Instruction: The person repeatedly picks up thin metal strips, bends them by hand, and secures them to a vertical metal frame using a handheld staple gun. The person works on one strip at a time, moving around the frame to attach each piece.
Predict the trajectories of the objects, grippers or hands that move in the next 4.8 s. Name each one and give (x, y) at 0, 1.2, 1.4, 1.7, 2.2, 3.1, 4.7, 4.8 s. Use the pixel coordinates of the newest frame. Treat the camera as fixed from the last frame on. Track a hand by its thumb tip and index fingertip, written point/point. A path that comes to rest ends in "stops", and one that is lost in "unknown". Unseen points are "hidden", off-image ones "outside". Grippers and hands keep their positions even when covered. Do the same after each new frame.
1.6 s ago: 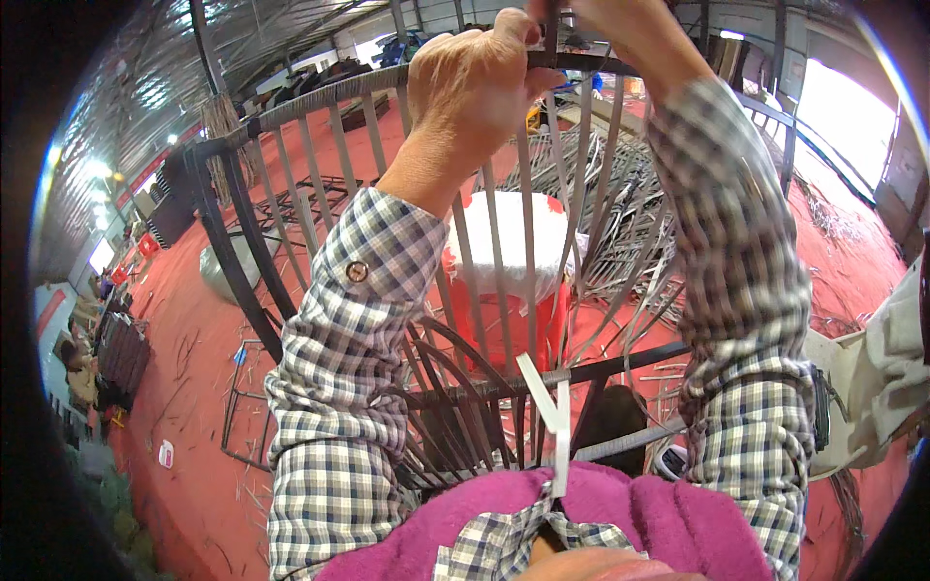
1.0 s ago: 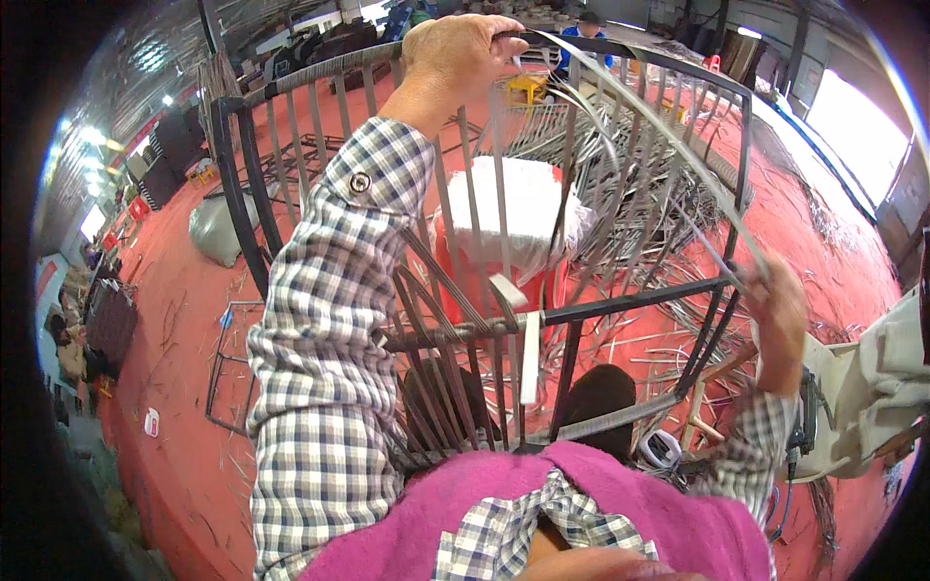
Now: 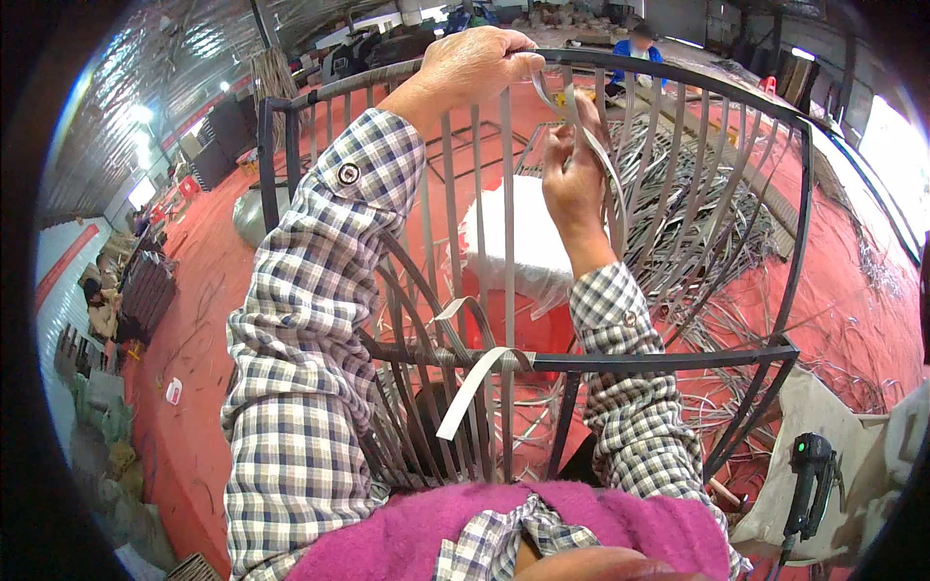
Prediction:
black metal chair frame: (516, 360) (545, 320) (545, 320) (543, 379) (544, 383) (550, 416) (548, 321) (548, 322)
thin gray strip: (599, 153) (561, 440) (562, 454) (557, 469) (560, 469) (546, 506) (558, 404) (558, 403)
left hand: (539, 67)/(525, 58) (550, 396)/(549, 393) (552, 412)/(552, 407) (543, 432)/(546, 429) (550, 464)/(554, 457) (544, 511)/(561, 495) (566, 302)/(551, 310) (567, 303)/(552, 311)
right hand: (554, 144)/(574, 97) (562, 481)/(556, 480) (574, 486)/(564, 485) (587, 547)/(590, 527) (595, 514)/(601, 501) (560, 516)/(548, 532) (581, 536)/(584, 523) (585, 524)/(583, 513)

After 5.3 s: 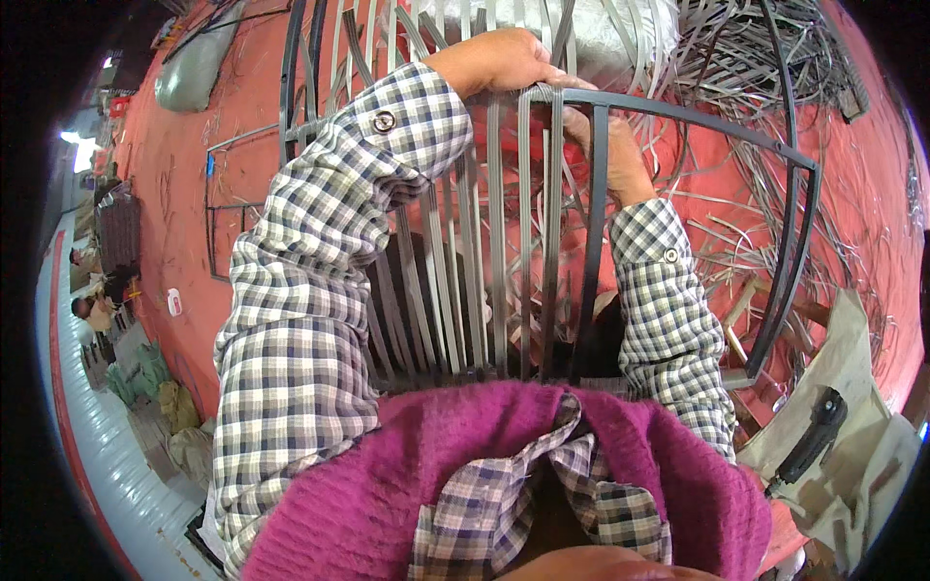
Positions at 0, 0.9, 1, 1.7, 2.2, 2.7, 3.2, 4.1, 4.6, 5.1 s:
black metal chair frame: (535, 96) (559, 95) (562, 96) (568, 103) stops
thin gray strip: (554, 203) (570, 215) (571, 219) (580, 213) (581, 223) (577, 215) (576, 215) (573, 219) (569, 222) (576, 227)
left hand: (567, 83)/(528, 86) (597, 94)/(570, 114) (600, 95)/(571, 114) (593, 86)/(581, 81) (599, 111)/(608, 90) (602, 110)/(598, 90) (604, 107)/(595, 118) (607, 119)/(612, 96) (611, 113)/(603, 116) (623, 94)/(601, 97)
right hand: (558, 105)/(548, 83) (594, 185)/(606, 149) (580, 166)/(593, 134) (650, 87)/(631, 113) (627, 54)/(618, 51) (623, 30)/(616, 31) (597, 168)/(618, 133) (601, 57)/(604, 58) (612, 177)/(630, 158) (649, 140)/(630, 160)

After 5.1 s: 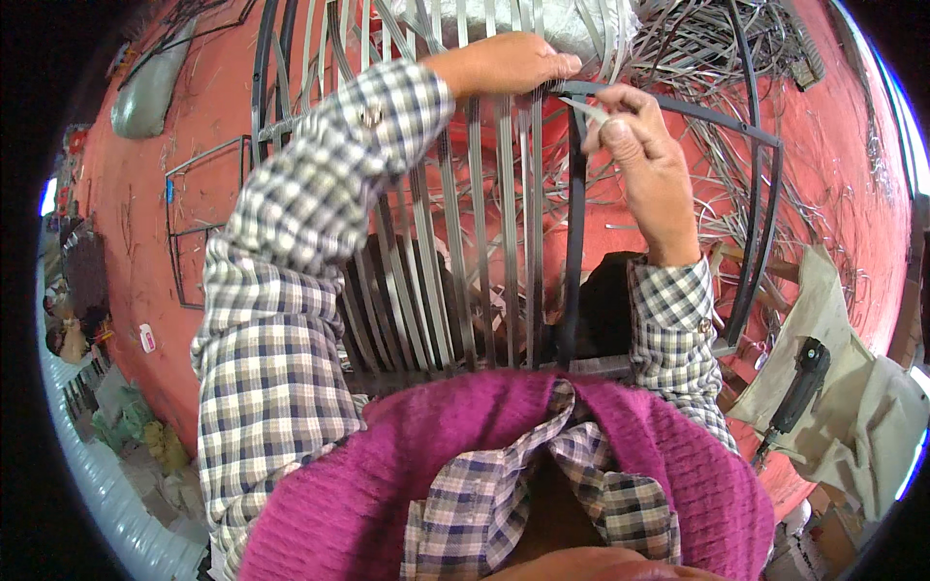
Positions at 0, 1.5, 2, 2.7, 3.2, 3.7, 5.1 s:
black metal chair frame: (516, 87) (478, 59) (498, 66) (509, 74) (514, 66) (504, 44) (763, 137)
black staple gun: (799, 385) (806, 343) (784, 209) (655, 106) (656, 103) (818, 317) hidden
thin gray strip: (536, 203) (490, 193) (509, 186) (511, 174) (517, 184) (525, 168) (913, 309)
left hand: (572, 71)/(550, 77) (529, 35)/(507, 38) (547, 41)/(525, 43) (553, 50)/(534, 50) (556, 38)/(539, 38) (562, 33)/(511, 44) unknown
right hand: (601, 111)/(583, 132) (791, 356)/(806, 359) (775, 252)/(765, 243) (649, 120)/(657, 134) (639, 121)/(649, 126) (799, 333)/(811, 330) unknown

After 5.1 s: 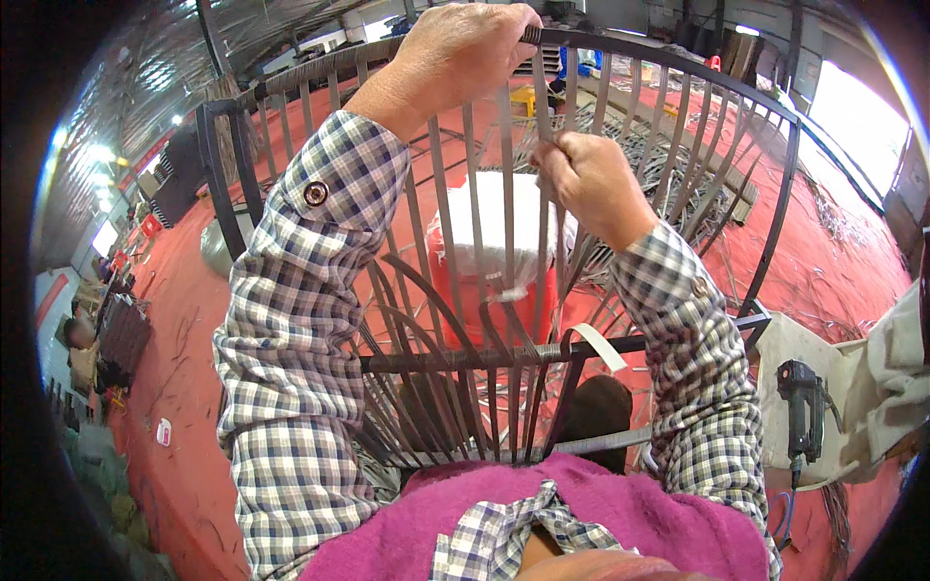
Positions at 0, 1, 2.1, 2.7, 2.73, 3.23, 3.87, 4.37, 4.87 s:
black metal chair frame: (509, 356) (530, 366) (549, 370) (535, 348) (536, 347) (548, 338) (543, 340) (534, 347) (527, 330)
thin gray strip: (564, 160) (683, 12) (605, 8) (712, 134) (720, 135) (613, 106) (603, 76) (578, 24) (637, 3)
left hand: (517, 46)/(524, 25) (570, 50)/(552, 17) (589, 39)/(582, 1) (551, 33)/(542, 3) (549, 33)/(540, 4) (557, 14)/(536, 14) (551, 21)/(539, 10) (558, 13)/outside (533, 23)/(525, 4)
right hand: (544, 150)/(550, 155) (771, 0)/outside outside (834, 364)/(820, 372) (844, 381)/(831, 388) (766, 135)/(763, 106) outside/(583, 18) outside (732, 36)/(707, 29)

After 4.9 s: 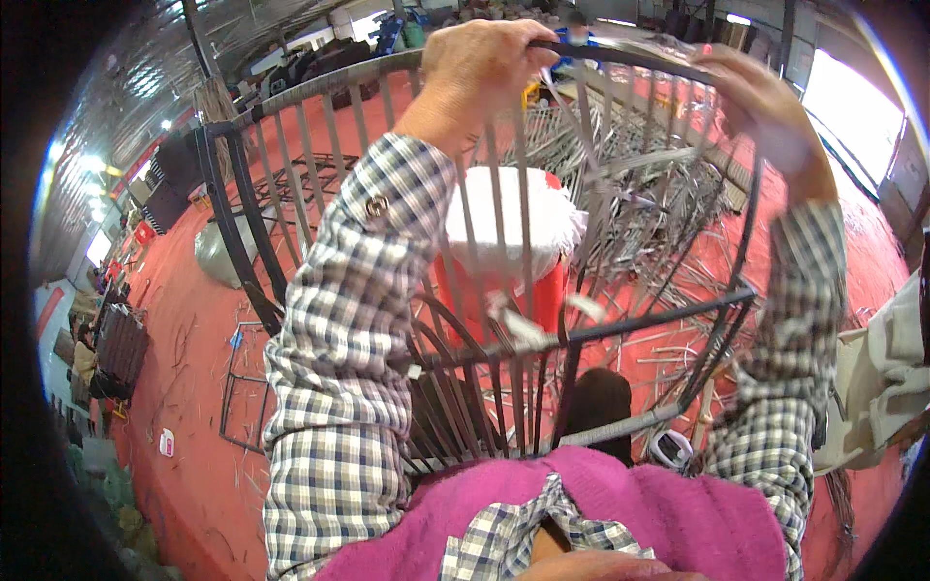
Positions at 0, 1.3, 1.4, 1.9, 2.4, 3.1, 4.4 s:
black metal chair frame: (516, 347) (521, 312) (520, 315) (508, 336) (507, 331) (512, 292) (512, 292)
thin gray strip: (647, 51) (705, 178) (702, 204) (699, 151) (539, 269) (558, 400) (550, 456)
left hand: (552, 59)/(545, 39) (534, 77)/(528, 69) (536, 83)/(528, 74) (531, 88)/(513, 72) (499, 129)/(489, 121) (557, 385)/(553, 375) (586, 420)/(577, 406)
right hand: (726, 87)/(703, 78) (908, 401)/(915, 388) (771, 388)/(767, 372) (527, 147)/(545, 119) (560, 392)/(552, 400) (554, 429)/(547, 439) (549, 473)/(537, 482)

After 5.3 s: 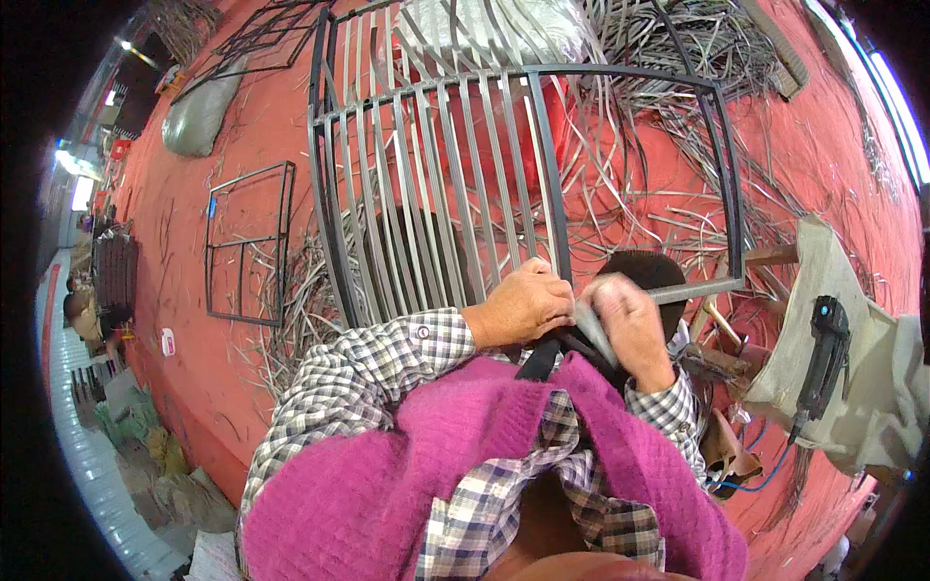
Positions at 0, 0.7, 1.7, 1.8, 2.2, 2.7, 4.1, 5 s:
black metal chair frame: (494, 74) (496, 88) (494, 95) (494, 99) (499, 101) (502, 106) (530, 107) (533, 110)
thin gray strip: (584, 320) (542, 190) (539, 191) (538, 193) (541, 187) (551, 191) (572, 199) (573, 201)
left hand: (560, 317)/(565, 312) (530, 74)/(517, 77) (531, 72)/(515, 82) (533, 78)/(516, 88) (539, 90)/(525, 104) (544, 80)/(528, 71) (580, 102)/(558, 117) (590, 102)/(568, 115)
right hand: (599, 285)/(586, 295) (562, 331)/(566, 324) (563, 342)/(563, 328) (566, 342)/(566, 330) (550, 132)/(543, 116) (535, 107)/(523, 114) (578, 164)/(565, 157) (559, 160)/(565, 150)

